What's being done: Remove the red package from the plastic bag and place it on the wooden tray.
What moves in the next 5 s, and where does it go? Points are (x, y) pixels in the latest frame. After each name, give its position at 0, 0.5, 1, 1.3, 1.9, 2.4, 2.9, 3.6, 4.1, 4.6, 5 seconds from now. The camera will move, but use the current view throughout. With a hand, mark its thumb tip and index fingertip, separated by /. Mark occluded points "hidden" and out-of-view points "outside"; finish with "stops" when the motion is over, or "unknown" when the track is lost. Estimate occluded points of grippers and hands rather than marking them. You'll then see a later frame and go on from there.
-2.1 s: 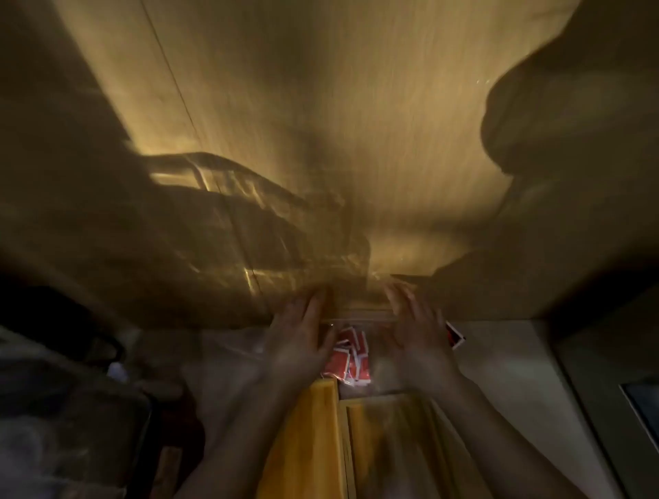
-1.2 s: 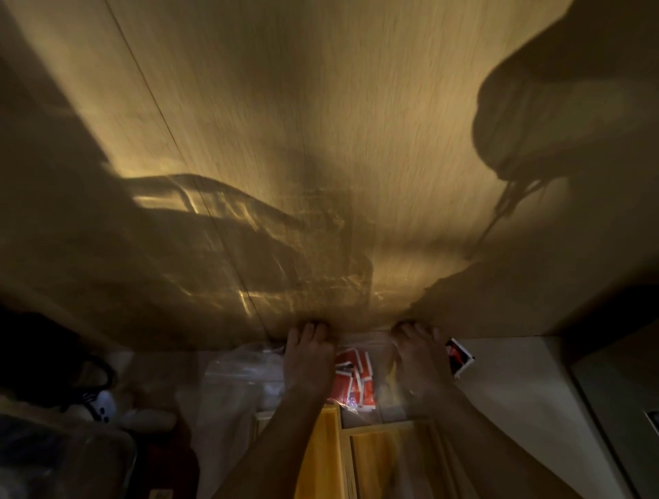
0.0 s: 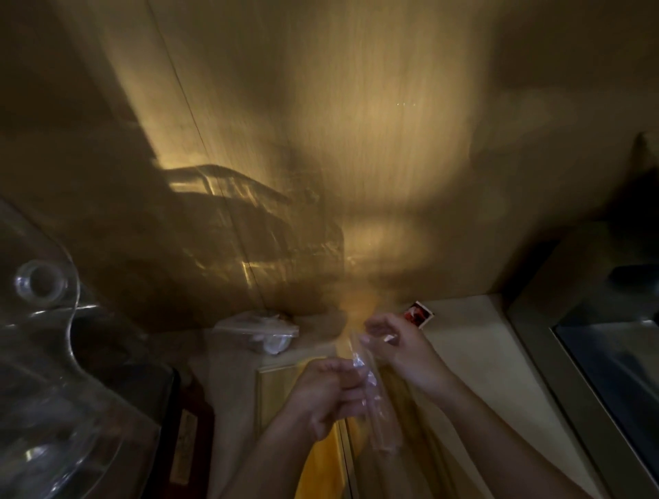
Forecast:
clear zip plastic bag: (375, 393) (382, 448) (390, 450) (385, 449) (371, 428) (360, 435) (357, 413) outside outside (393, 487) (386, 461)
bunch of red packets: (383, 422) (384, 437) (386, 452) (386, 461) (366, 447) (351, 436) (359, 475) outside outside outside (393, 493)
left hand: (370, 371)/(372, 373) (386, 383)/(381, 404) (380, 404)/(382, 419) (355, 411)/(360, 435) (381, 451)/(390, 482) (333, 430)/(335, 455) (375, 461)/(371, 440) (350, 467)/(360, 472) (354, 443)/(360, 448) (367, 480)/(342, 471) outside/(371, 489)
right hand: (357, 335)/(361, 325) (366, 408)/(357, 391) (374, 405)/(377, 414) (396, 398)/(413, 423) (376, 417)/(400, 440) (392, 422)/(416, 457) (395, 404)/(405, 425) (411, 447)/(420, 443) (434, 431)/(451, 436) (429, 470)/(436, 460) outside

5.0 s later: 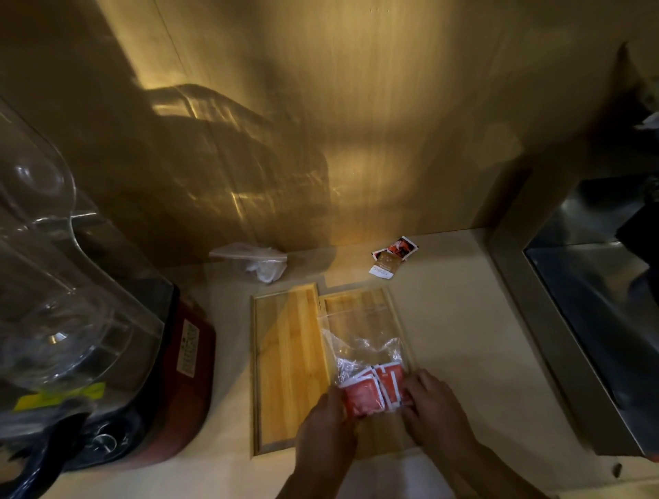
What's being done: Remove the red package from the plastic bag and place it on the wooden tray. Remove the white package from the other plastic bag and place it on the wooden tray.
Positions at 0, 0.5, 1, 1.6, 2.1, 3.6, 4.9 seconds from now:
clear zip plastic bag: (364, 360) (363, 347) (371, 339) (373, 345) (385, 351) (428, 331) (451, 317)
bunch of red packets: (372, 390) (365, 352) (365, 341) (367, 356) (367, 370) stops
left hand: (360, 403)/(350, 380) (344, 388)/(346, 393) (337, 338)/(337, 342) (334, 322)/(337, 335) (344, 301)/(343, 319) (440, 372)/(439, 370) (247, 260)/(246, 245)
right hand: (402, 418)/(399, 391) (398, 377)/(401, 382) (396, 330)/(402, 335) (395, 314)/(401, 323) (404, 297)/(413, 308) (504, 379)/(506, 383) (276, 268)/(277, 251)

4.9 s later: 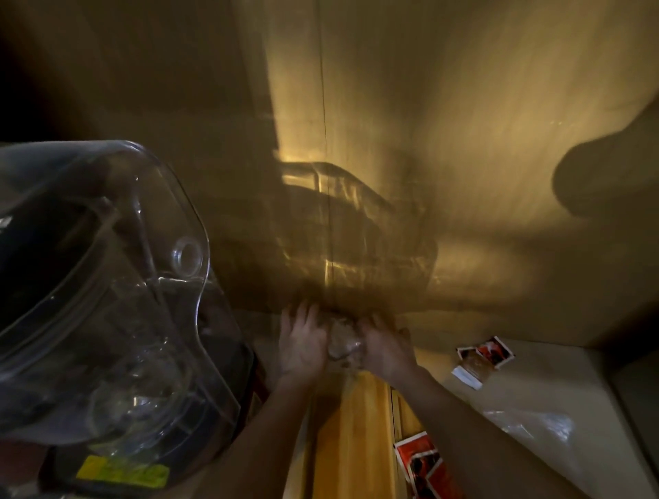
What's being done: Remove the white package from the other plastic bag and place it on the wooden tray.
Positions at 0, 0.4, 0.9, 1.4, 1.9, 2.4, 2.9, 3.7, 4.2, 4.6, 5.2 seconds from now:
clear zip plastic bag: (343, 335) (354, 342) (383, 397) (358, 427) (356, 464) (353, 470) (341, 463) (347, 464) (345, 485) (349, 488) (357, 493)
bunch of white and brown packets: (345, 345) (354, 356) (387, 422) (363, 450) (360, 489) outside (337, 455) (341, 455) (348, 484) (350, 487) (357, 493)
left hand: (327, 334)/(327, 315) (342, 309)/(344, 302) (368, 364)/(377, 372) (358, 394)/(363, 409) (359, 428)/(361, 456) (357, 461)/(359, 483) outside outside/(351, 487) (317, 489)/(314, 481) (351, 492)/(338, 487) outside
right hand: (354, 349)/(356, 328) (369, 312)/(363, 313) (371, 332)/(375, 325) (350, 428)/(358, 422) (362, 448)/(363, 464) (359, 498)/outside (361, 497)/outside outside (380, 481)/outside (355, 490)/(368, 498) (376, 476)/(386, 477)

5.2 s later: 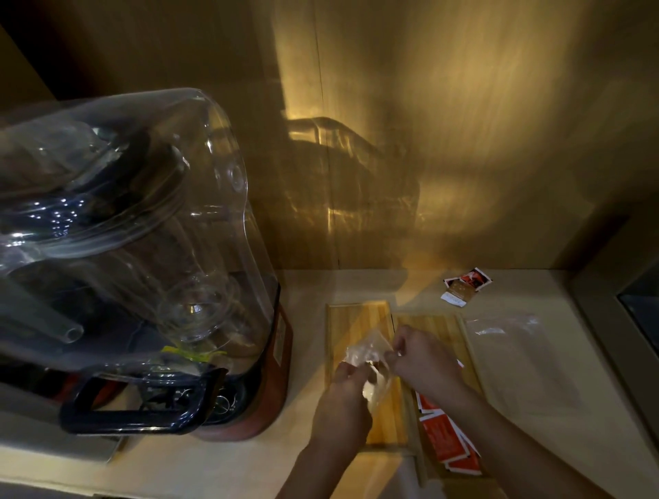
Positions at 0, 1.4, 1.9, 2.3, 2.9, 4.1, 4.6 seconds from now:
clear zip plastic bag: (370, 364) (359, 377) (353, 372) (361, 363) (361, 355) (359, 324) (417, 311)
bunch of white and brown packets: (370, 372) (367, 418) (364, 413) (367, 386) (364, 354) (358, 373) (354, 364)
left hand: (358, 399)/(373, 374) (339, 341)/(309, 316) (351, 425)/(329, 400) (333, 382)/(334, 389) (335, 366)/(336, 372) (332, 291)/(337, 305) (388, 286)/(390, 303)
right hand: (383, 351)/(390, 350) (381, 325)/(383, 317) (375, 404)/(373, 382) (385, 385)/(384, 384) (382, 361)/(386, 358) (389, 292)/(390, 300) (446, 292)/(455, 298)

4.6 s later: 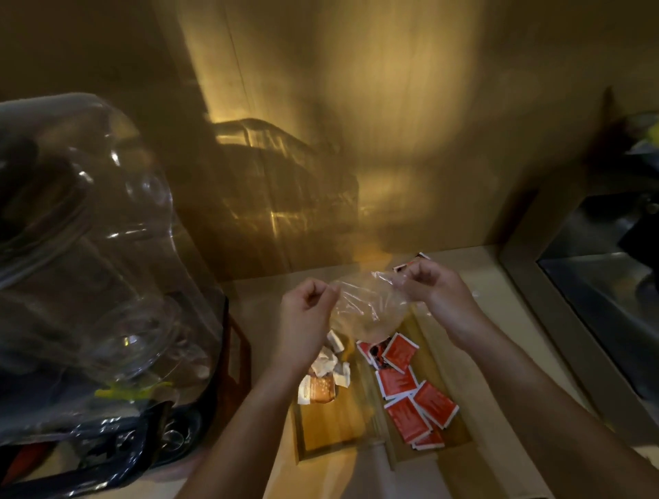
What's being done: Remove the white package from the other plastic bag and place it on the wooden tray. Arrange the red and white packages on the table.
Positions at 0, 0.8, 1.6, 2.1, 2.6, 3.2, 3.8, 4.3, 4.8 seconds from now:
clear zip plastic bag: (367, 303) (468, 330) (462, 317) stops
red and black packet: (421, 263) (421, 263) (421, 263) (422, 261) (430, 244) (402, 320) (399, 376) stops
brown and white packet: (407, 279) (407, 279) (407, 279) (407, 275) (390, 267) (334, 341) (328, 392) (332, 400) (332, 400)
left hand: (336, 284)/(339, 300) (456, 368)/(455, 357) (403, 262)/(393, 266) (410, 282)/(389, 271) (386, 262)/(381, 270) (324, 343)/(330, 345) (321, 387)/(307, 391) (322, 324)/(317, 329) (350, 297)/(325, 274)
right hand: (391, 280)/(399, 286) (532, 369)/(515, 363) (432, 256)/(432, 252) (413, 263)/(426, 259) (425, 239)/(429, 242) (399, 313)/(411, 316) (402, 356)/(404, 356) (407, 321)/(409, 325) (412, 274)/(411, 276)

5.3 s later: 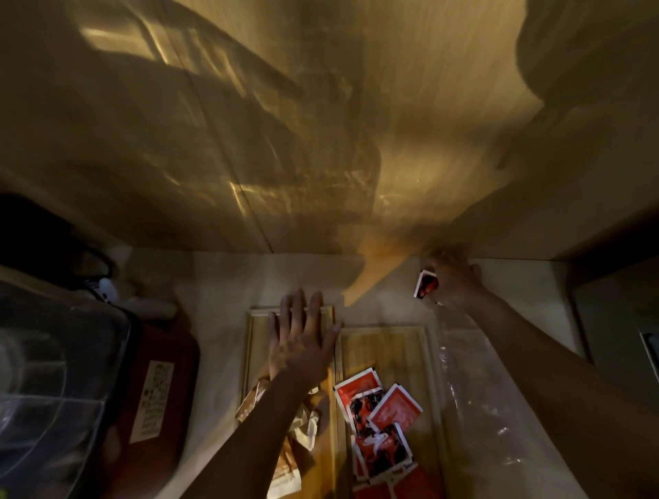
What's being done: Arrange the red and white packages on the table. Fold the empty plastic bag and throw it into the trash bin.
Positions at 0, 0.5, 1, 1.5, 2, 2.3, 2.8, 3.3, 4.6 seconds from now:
clear zip plastic bag: (484, 401) (484, 401) (484, 401) (484, 401) (515, 423) (531, 454) (543, 436) (501, 457) (424, 491)
clear zip plastic bag: (482, 396) (482, 396) (482, 396) (482, 396) (510, 415) (527, 445) (536, 426) (499, 449) (422, 492)
red and black packet: (426, 284) (392, 359) (379, 393) stops
left hand: (335, 322)/(313, 288) (336, 322)/(314, 289) (336, 327)/(317, 294) (446, 335)/(414, 306) (501, 398)/(443, 380) (510, 413)/(518, 438) (515, 426)/(520, 426) (483, 440)/(464, 397) (308, 413)/(352, 418)
right hand: (426, 300)/(425, 266) (381, 358)/(387, 364) (380, 379)/(387, 377) (504, 350)/(502, 348) (540, 405)/(548, 411) (539, 422)/(548, 441) (563, 386)/(553, 389) (507, 435)/(512, 380) (457, 485)/(429, 417)

